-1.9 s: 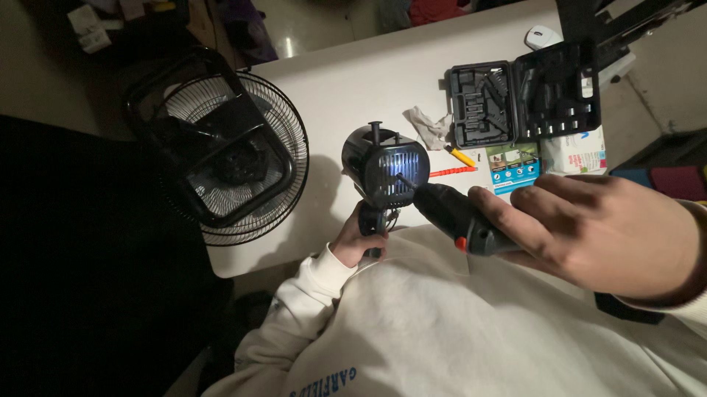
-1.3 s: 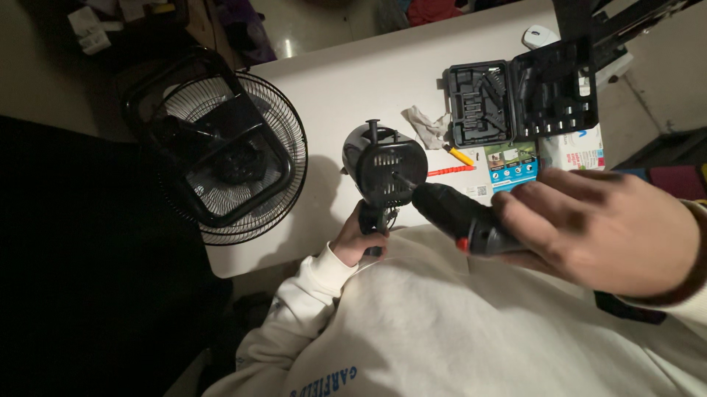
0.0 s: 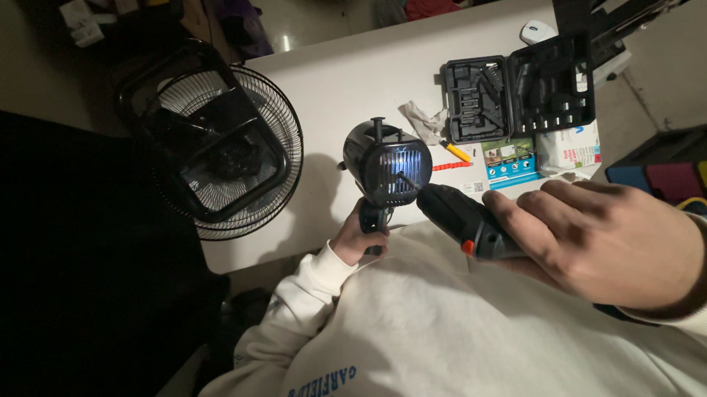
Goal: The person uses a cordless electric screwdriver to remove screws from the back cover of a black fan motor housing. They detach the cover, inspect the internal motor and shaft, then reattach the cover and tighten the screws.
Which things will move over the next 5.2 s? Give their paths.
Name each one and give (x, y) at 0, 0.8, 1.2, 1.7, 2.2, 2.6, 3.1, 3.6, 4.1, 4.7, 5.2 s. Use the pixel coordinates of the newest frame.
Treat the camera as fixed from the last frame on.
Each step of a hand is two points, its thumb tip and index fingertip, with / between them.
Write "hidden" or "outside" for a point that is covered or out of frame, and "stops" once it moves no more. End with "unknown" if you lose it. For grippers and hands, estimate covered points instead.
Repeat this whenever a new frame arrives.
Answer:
black fan motor housing: (387, 164) (388, 167) (389, 164) (386, 164) (372, 153) (359, 144) (354, 141) (358, 141) stops
black cordless electric screwdriver: (468, 224) (471, 227) (473, 227) (467, 220) (444, 205) (430, 189) (425, 185) (431, 195) (437, 199) (440, 201) (449, 196)
left hand: (385, 239)/(383, 201) (383, 240)/(385, 203) (384, 240)/(385, 199) (382, 237)/(378, 199) (376, 219)/(369, 188) (367, 207)/(355, 177) (364, 204)/(348, 170) (361, 203)/(352, 167) (363, 204)/(352, 168) (365, 209)/(353, 170) (368, 207)/(355, 169)
right hand: (506, 259)/(503, 188) (541, 238)/(490, 192) (531, 245)/(483, 192) (522, 240)/(479, 179) (505, 209)/(456, 171) (465, 202)/(450, 163) (453, 201)/(445, 164) (483, 203)/(447, 169) (484, 210)/(457, 170) (486, 214)/(458, 174) (476, 222)/(476, 168)

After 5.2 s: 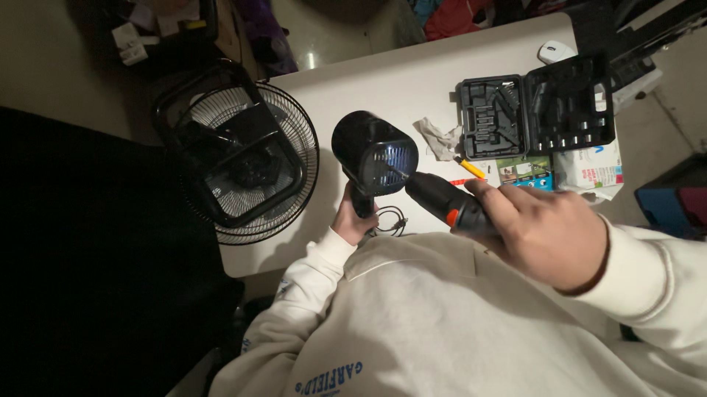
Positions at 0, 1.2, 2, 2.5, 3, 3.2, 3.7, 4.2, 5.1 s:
black cordless electric screwdriver: (452, 204) (447, 215) (448, 214) (452, 214) (454, 217) (455, 218) (455, 217) (453, 220) (453, 227)
left hand: (377, 217)/(366, 180) (378, 219)/(365, 182) (378, 219)/(365, 180) (377, 220)/(367, 182) (379, 220)/(366, 181) (379, 221)/(368, 184) (379, 220)/(371, 188) (382, 222)/(375, 188) (382, 225)/(377, 191)
right hand: (478, 231)/(478, 178) (484, 247)/(472, 189) (489, 246)/(471, 184) (487, 249)/(472, 176) (470, 256)/(500, 201) (472, 257)/(475, 177) (469, 257)/(484, 184) (484, 258)/(479, 192) (489, 250)/(478, 196)

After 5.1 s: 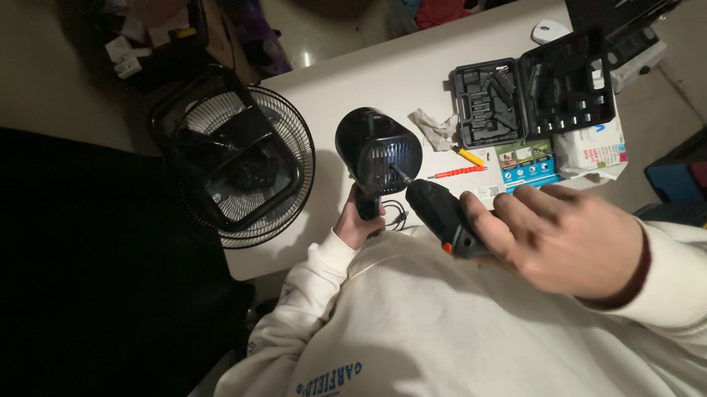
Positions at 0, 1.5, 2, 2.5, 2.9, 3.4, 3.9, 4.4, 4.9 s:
black cordless electric screwdriver: (451, 221) (449, 224) (453, 221) (455, 219) (456, 220) (456, 221) (454, 224) (463, 209) (463, 215)
right hand: (489, 242)/(474, 188) (488, 254)/(469, 196) (526, 232)/(472, 185) (504, 238)/(474, 184) (503, 238)/(473, 184) (502, 240)/(474, 186) (514, 234)/(471, 194) (487, 252)/(497, 179) (492, 251)/(489, 189)

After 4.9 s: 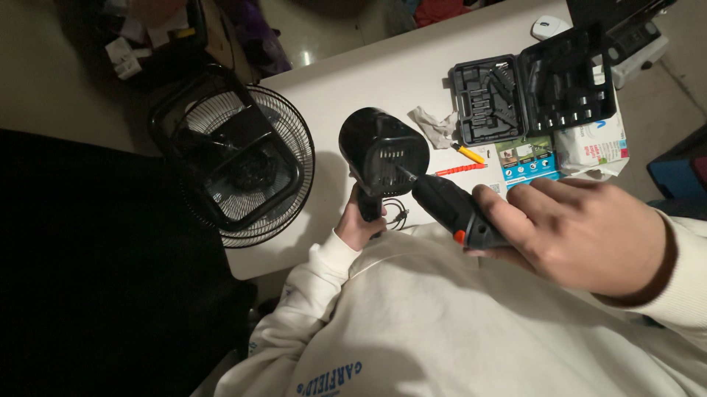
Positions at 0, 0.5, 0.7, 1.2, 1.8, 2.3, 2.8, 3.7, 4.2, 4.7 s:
black fan motor housing: (383, 153) (384, 156) (383, 156) (384, 158) (383, 158) (377, 152) (369, 149) (375, 172) (406, 172) (411, 175)
black cordless electric screwdriver: (461, 213) (462, 213) (460, 212) (459, 212) (461, 210) (476, 189) (573, 141) (413, 153) hidden hidden
left hand: (384, 221)/(375, 184) (384, 222)/(375, 186) (385, 225)/(376, 188) (384, 226)/(372, 185) (382, 223)/(372, 183) (382, 212)/(362, 175) (384, 213)/(378, 187) (388, 241)/(383, 217) (395, 249)/(394, 206) (400, 253)/(401, 204)
right hand: (491, 249)/(487, 186) (490, 252)/(488, 186) (491, 251)/(486, 188) (486, 250)/(484, 185) (485, 250)/(487, 183) (486, 223)/(496, 177) (566, 169)/(570, 160) (401, 170)/(426, 126) (403, 213)/(432, 118) (414, 218)/(439, 133)

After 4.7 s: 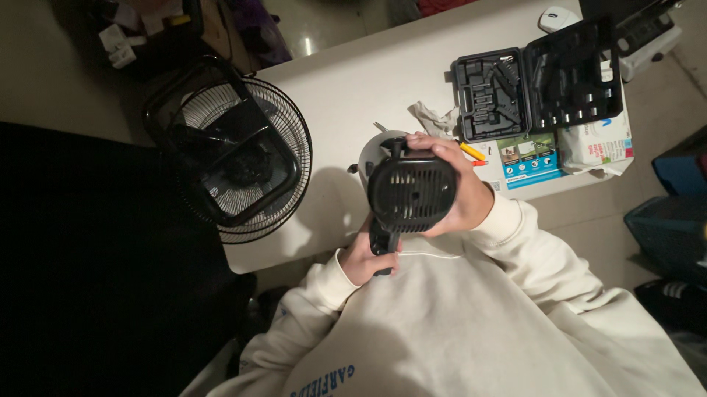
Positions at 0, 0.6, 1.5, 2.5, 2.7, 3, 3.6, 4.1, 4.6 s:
black fan motor housing: (407, 184) (406, 182) (402, 175) (399, 175) (400, 172) (404, 171) (409, 170) (416, 168) (415, 172)
left hand: (395, 261)/(397, 211) (397, 261)/(400, 217) (399, 255)/(393, 208) (390, 251)/(391, 209) (389, 250)/(391, 211) (391, 253)/(394, 211) (394, 251)/(396, 210) (395, 255)/(400, 229) (395, 256)/(401, 218)
right hand: (409, 230)/(435, 149) (408, 224)/(432, 141) (409, 224)/(426, 139) (402, 230)/(427, 148) (411, 224)/(421, 139) (414, 219)/(424, 135) (401, 218)/(437, 119) (411, 214)/(448, 121) (414, 216)/(444, 129)

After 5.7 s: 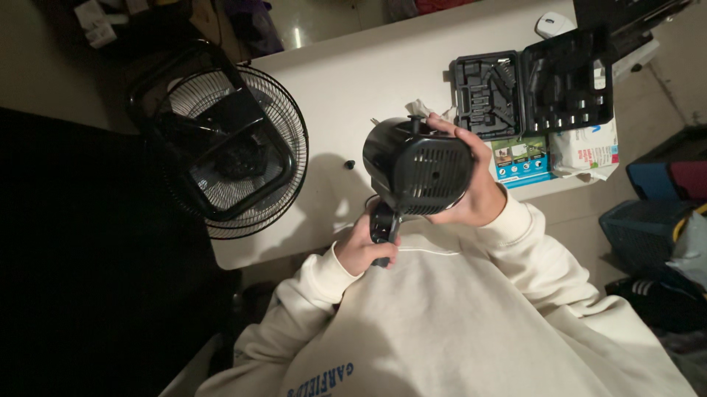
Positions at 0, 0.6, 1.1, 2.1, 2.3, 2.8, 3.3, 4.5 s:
black fan motor housing: (418, 167) (402, 167) (404, 161) (396, 151) (391, 150) (366, 143) (352, 139) (341, 128)
black cordless electric screwdriver: hidden hidden hidden hidden hidden (412, 159) (412, 159) (413, 143)
left hand: (391, 253)/(394, 209) (371, 217)/(338, 182) (388, 228)/(364, 196) (385, 214)/(348, 169) (378, 205)/(343, 164) (341, 198)/(358, 202) (347, 168)/(352, 169) (389, 130)/(384, 111)
right hand: (414, 209)/(461, 130) (448, 193)/(438, 132) (463, 146)/(427, 128) (434, 139)/(407, 134) (444, 148)/(421, 139) (481, 149)/(454, 138) (418, 167)/(417, 175) (407, 168)/(412, 161)

